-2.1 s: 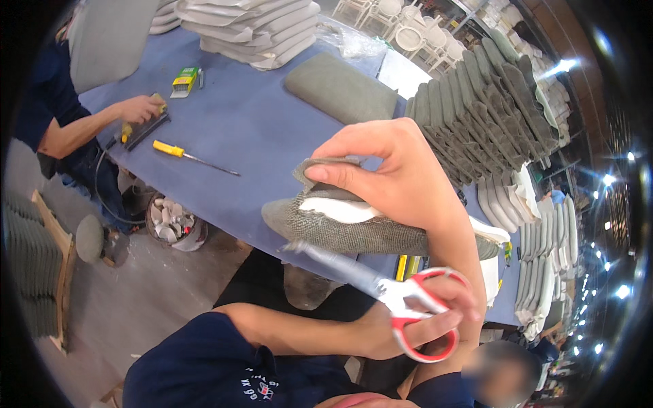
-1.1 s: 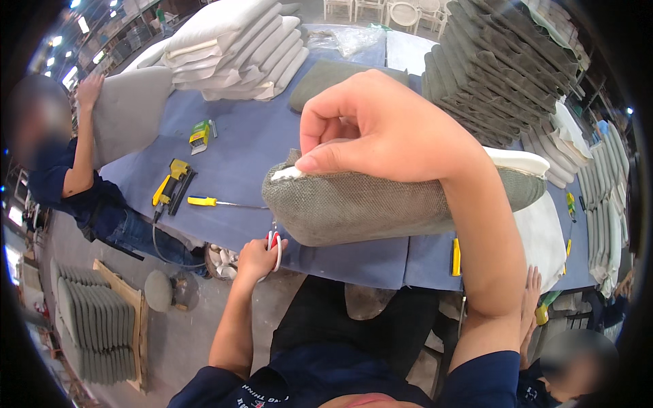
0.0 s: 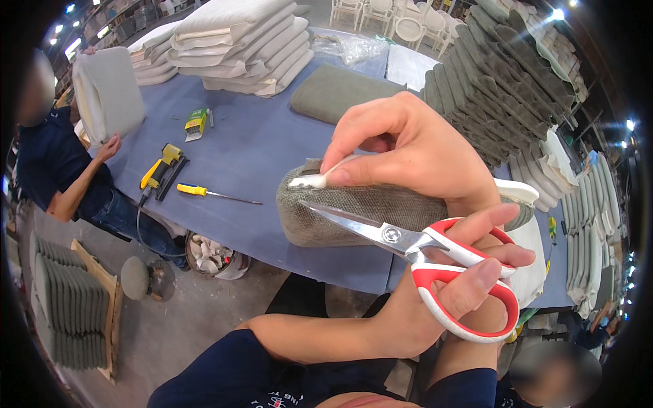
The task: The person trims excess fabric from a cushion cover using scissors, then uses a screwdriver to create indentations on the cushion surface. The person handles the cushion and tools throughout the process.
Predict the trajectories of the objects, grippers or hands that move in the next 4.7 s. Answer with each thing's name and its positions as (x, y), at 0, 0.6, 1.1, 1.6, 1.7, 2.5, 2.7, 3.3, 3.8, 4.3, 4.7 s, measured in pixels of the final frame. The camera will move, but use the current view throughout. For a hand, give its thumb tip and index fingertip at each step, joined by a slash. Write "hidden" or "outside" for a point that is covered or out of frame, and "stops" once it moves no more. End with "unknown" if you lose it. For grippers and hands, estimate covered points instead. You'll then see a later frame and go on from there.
grey-green fabric seat cushion: (393, 209) (383, 212) (379, 213) (366, 221) (366, 224) (376, 222) (376, 219) (384, 221) (372, 221) (381, 228) (357, 219)
red and white scissors: (418, 245) (422, 236) (417, 234) (400, 226) (403, 226) (409, 260) (403, 254) (409, 249) (397, 240) (405, 260) (327, 272)
left hand: (496, 265)/(506, 215) (495, 259)/(504, 206) (487, 251)/(495, 203) (475, 236)/(483, 192) (481, 234)/(485, 194) (474, 296)/(482, 236) (470, 292)/(484, 231) (478, 277)/(491, 235) (464, 259)/(482, 220) (471, 286)/(490, 252) (409, 304)/(444, 220)
right hand: (338, 183)/(335, 173) (329, 186)/(326, 177) (326, 187)/(324, 180) (322, 189)/(320, 182) (325, 188)/(323, 181) (321, 189)/(323, 175) (319, 187)/(322, 175) (323, 188)/(321, 181) (315, 189)/(317, 184) (318, 189)/(324, 186) (319, 178)/(326, 175)

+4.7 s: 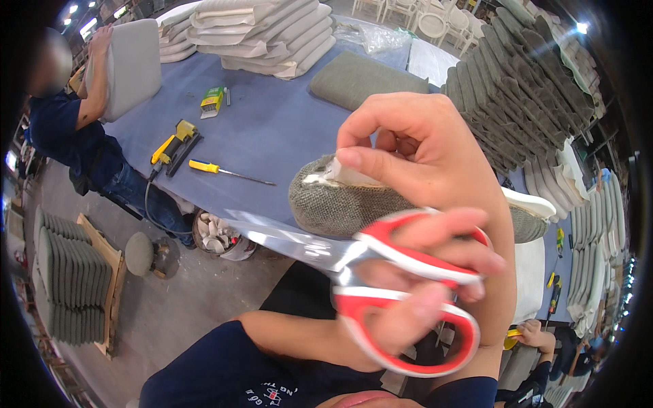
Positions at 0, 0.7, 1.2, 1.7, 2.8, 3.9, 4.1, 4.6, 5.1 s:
grey-green fabric seat cushion: (383, 204) (402, 209) (398, 199) (397, 198) (423, 193) (428, 194) (403, 180) (409, 263) (409, 259)
red and white scissors: (345, 257) (264, 213) (276, 199) stops
left hand: (435, 296)/(470, 213) (272, 216)/(256, 222) (263, 145)/(269, 142) (340, 189)/(335, 145) (336, 182)/(328, 160) (342, 179)/(342, 137) (295, 158)/(295, 123) (305, 296)/(301, 282) (265, 357)/(300, 331)
right hand: (346, 157)/(354, 154) (346, 166)/(342, 147) (363, 111)/(359, 110) (358, 115)/(354, 111) (360, 187)/(355, 152) (373, 220)/(364, 190) (388, 237)/(384, 216) (532, 269)/(527, 247) (546, 229)/(536, 207)

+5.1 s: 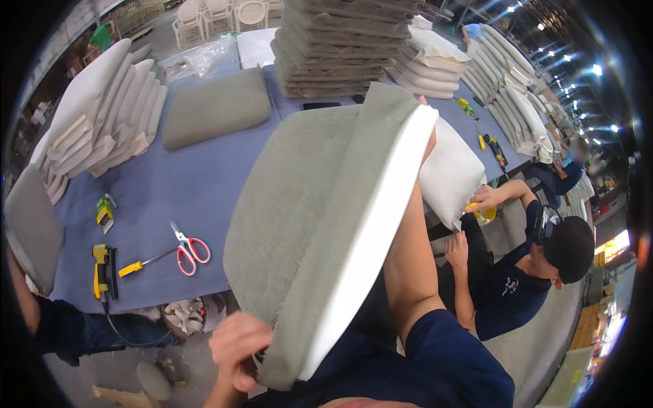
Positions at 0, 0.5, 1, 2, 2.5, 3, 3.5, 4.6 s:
grey-green fabric seat cushion: (321, 224) (261, 204) (120, 274) (249, 208) (239, 233) (223, 214) (245, 224) (246, 226)
yellow-handled screwdriver: (143, 264) (143, 264) (143, 264) (143, 264) (143, 264) (135, 268) (143, 296) (163, 268)
left hand: (253, 381)/(269, 344) (219, 228)/(219, 195) (55, 341)/(45, 301) (286, 281)/(313, 255) (280, 313)/(279, 309) (142, 283)/(133, 263) (144, 297)/(135, 287) (176, 285)/(163, 278)
right hand: (423, 111)/(398, 100) (312, 161)/(294, 125) (228, 329)/(223, 285) (375, 147)/(358, 137) (326, 238)/(327, 237) (321, 187)/(305, 189) (318, 215)/(313, 223) (329, 212)/(329, 208)

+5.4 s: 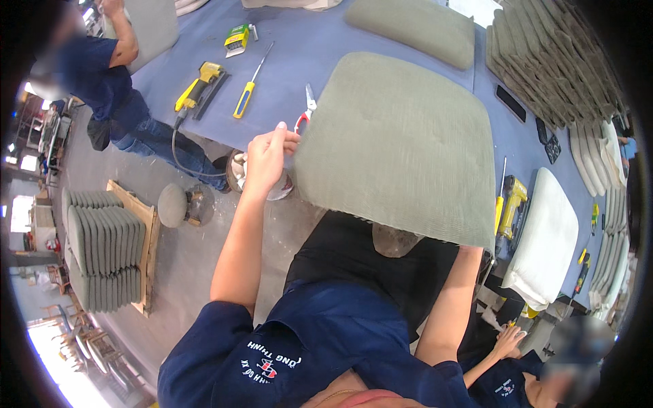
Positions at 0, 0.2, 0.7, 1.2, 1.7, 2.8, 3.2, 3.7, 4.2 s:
grey-green fabric seat cushion: (398, 148) (396, 147) (395, 150) (389, 151) (392, 153) (381, 126) stops
red and white scissors: (308, 110) (307, 111) (298, 102) (256, 69) (281, 76) stops
yellow-handled screwdriver: (500, 198) (500, 198) (500, 198) (500, 198) (500, 198) (494, 202) (479, 207) (250, 164) (390, 170)
left hand: (292, 130)/(293, 129) (302, 134)/(292, 120) (290, 109)/(285, 103) (238, 66)/(238, 63) (301, 104)/(284, 101) (397, 269)/(397, 265) (407, 276)/(417, 256) (265, 167)/(268, 174) (366, 184)/(371, 156)
right hand: (489, 203)/(478, 187) (486, 198)/(480, 179) (490, 201)/(484, 183) (482, 198)/(474, 184) (475, 195)/(475, 181) (485, 223)/(491, 209) (470, 222)/(484, 203) (470, 170)/(472, 156) (444, 156)/(458, 148)

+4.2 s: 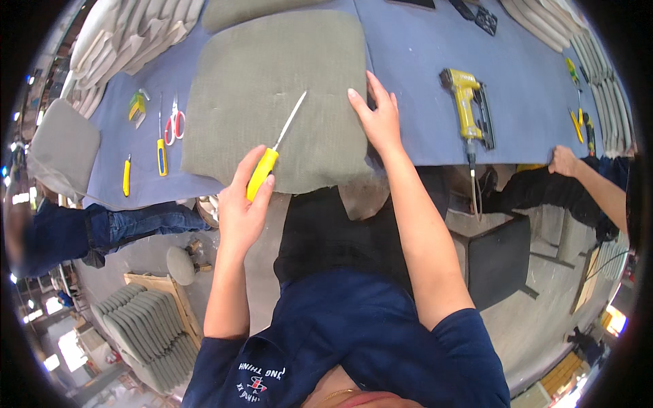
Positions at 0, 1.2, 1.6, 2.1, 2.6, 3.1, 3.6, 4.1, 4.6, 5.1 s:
yellow-handled screwdriver: (273, 151) (279, 139) (297, 154) (293, 155) (298, 157) (297, 157) (295, 157) (271, 158) (192, 227) (163, 198)
left hand: (265, 175)/(256, 146) (260, 169)/(266, 139) (294, 179)/(286, 153) (289, 183)/(284, 155) (293, 178)/(292, 161) (288, 174)/(281, 160) (295, 176)/(285, 160) (266, 179)/(282, 168) (191, 220)/(194, 209) (187, 198)/(188, 196)
right hand: (351, 94)/(369, 76) (351, 96)/(369, 82) (343, 91)/(368, 73) (335, 97)/(369, 68) (336, 96)/(370, 69) (337, 95)/(370, 70) (340, 95)/(371, 71) (339, 92)/(368, 71) (376, 100)/(374, 83) (373, 102)/(370, 85)

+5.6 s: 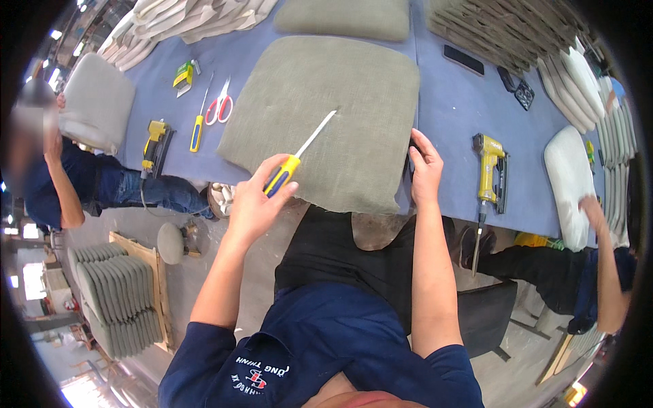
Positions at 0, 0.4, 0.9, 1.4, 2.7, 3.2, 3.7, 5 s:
yellow-handled screwdriver: (297, 157) (278, 146) (277, 143) (285, 161) (304, 165) (297, 165) (301, 169) (239, 224)
left hand: (293, 185)/(283, 156) (265, 169)/(269, 142) (262, 160)/(264, 139) (277, 178)/(274, 162) (298, 178)/(294, 167) (292, 181)/(287, 168) (288, 178)/(290, 178) (254, 220)/(251, 223)

